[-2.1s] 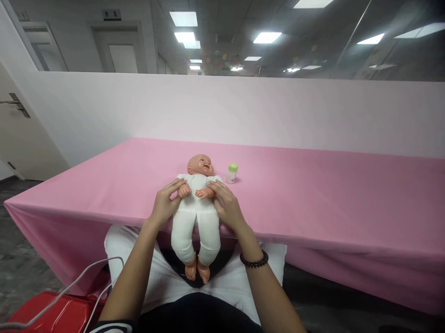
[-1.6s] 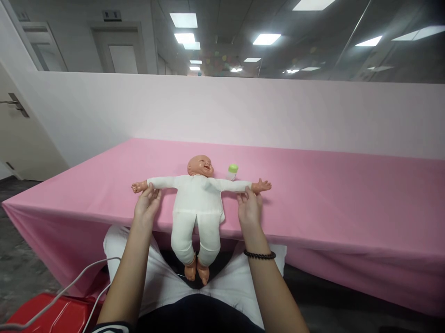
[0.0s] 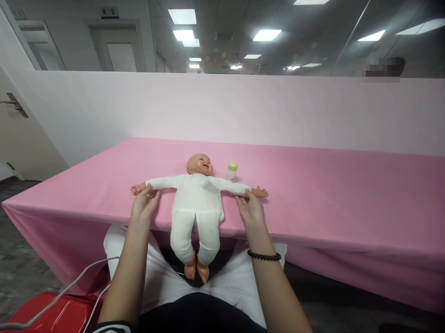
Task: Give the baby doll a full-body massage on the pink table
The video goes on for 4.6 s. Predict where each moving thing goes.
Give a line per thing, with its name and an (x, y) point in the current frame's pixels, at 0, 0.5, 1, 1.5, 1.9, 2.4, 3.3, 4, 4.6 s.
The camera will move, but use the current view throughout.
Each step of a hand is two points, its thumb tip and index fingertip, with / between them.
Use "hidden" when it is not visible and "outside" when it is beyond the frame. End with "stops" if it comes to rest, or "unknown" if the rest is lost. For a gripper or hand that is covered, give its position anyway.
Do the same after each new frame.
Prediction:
left hand: (152, 186)/(149, 184) (185, 190)/(183, 178) (180, 189)/(176, 176) (151, 190)/(140, 183) (142, 204)/(135, 199) (170, 250)/(162, 238) (150, 226)/(139, 220) (145, 186)/(144, 187) (149, 188)/(151, 186)
right hand: (245, 189)/(250, 187) (217, 195)/(214, 183) (222, 190)/(225, 176) (246, 191)/(251, 189) (246, 191)/(252, 189) (246, 192)/(252, 189) (245, 192)/(251, 190) (260, 186)/(256, 189) (257, 194)/(256, 193)

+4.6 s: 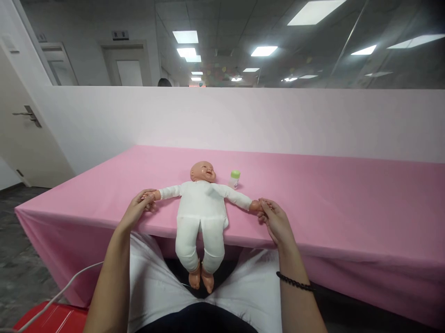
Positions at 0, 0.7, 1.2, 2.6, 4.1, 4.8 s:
left hand: (155, 194)/(157, 192) (153, 193)/(155, 194) (152, 192)/(154, 193) (154, 195)/(154, 194) (153, 193)/(152, 194) (150, 192)/(148, 191)
right hand: (261, 201)/(259, 200) (261, 201)/(261, 200) (262, 201)/(262, 200) (260, 203)/(261, 199) (258, 201)/(259, 199) (251, 203)/(250, 200)

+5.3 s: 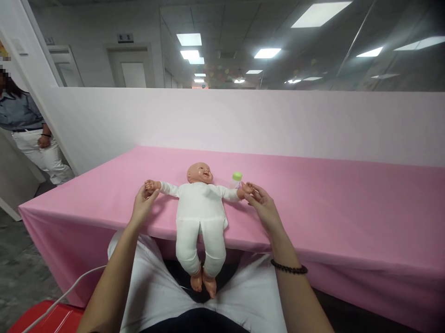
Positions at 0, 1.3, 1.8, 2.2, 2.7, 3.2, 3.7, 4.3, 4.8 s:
left hand: (160, 188)/(157, 185) (174, 173)/(174, 176) (170, 199)/(171, 190) (171, 210)/(179, 206) (180, 175)/(176, 173) (184, 179)/(181, 181) (171, 200)/(174, 193) (174, 189)/(174, 180) (184, 182)/(181, 185)
right hand: (244, 192)/(247, 183) (220, 173)/(218, 178) (230, 201)/(226, 184) (230, 213)/(222, 203) (224, 176)/(224, 177) unknown

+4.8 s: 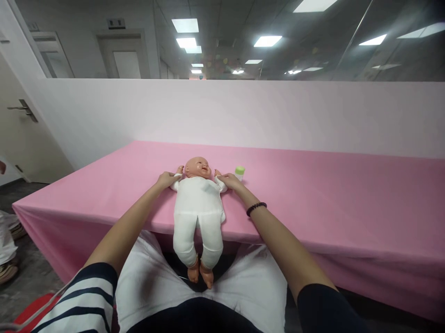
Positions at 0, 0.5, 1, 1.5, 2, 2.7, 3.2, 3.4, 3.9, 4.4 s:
left hand: (182, 177)/(178, 180) (176, 183)/(174, 173) (169, 199)/(176, 197) (176, 172)/(174, 170) (183, 178)/(176, 184) unknown
right hand: (216, 178)/(220, 180) (227, 189)/(224, 176) (230, 205)/(222, 200) (225, 174)/(228, 164) (217, 178)/(218, 181) (226, 174)/(232, 166) (247, 179)/(249, 180) unknown

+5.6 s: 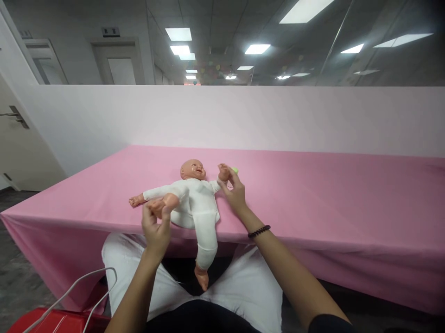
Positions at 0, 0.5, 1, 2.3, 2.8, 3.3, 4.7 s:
left hand: (166, 206)/(161, 204) (153, 288)/(144, 278) unknown
right hand: (219, 182)/(224, 167) (235, 181)/(240, 177) (231, 175)/(240, 167) (236, 181)/(240, 176) (233, 176)/(241, 170) (212, 190)/(211, 177) (229, 178)/(239, 170)

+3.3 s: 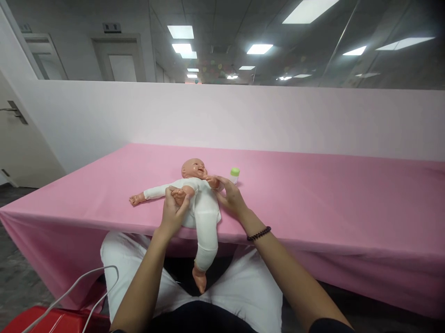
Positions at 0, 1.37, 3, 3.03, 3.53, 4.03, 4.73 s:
left hand: (187, 195)/(180, 194) (149, 260)/(139, 255) (139, 265)/(131, 259) (139, 265)/(131, 259) (183, 193)/(175, 195) (181, 199)/(173, 200) (175, 282)/(173, 284)
right hand: (213, 190)/(213, 177) (231, 178)/(241, 170) (238, 180)/(241, 175) (238, 179)/(241, 174) (216, 186)/(218, 173) (218, 183)/(221, 170) (238, 182)/(239, 178)

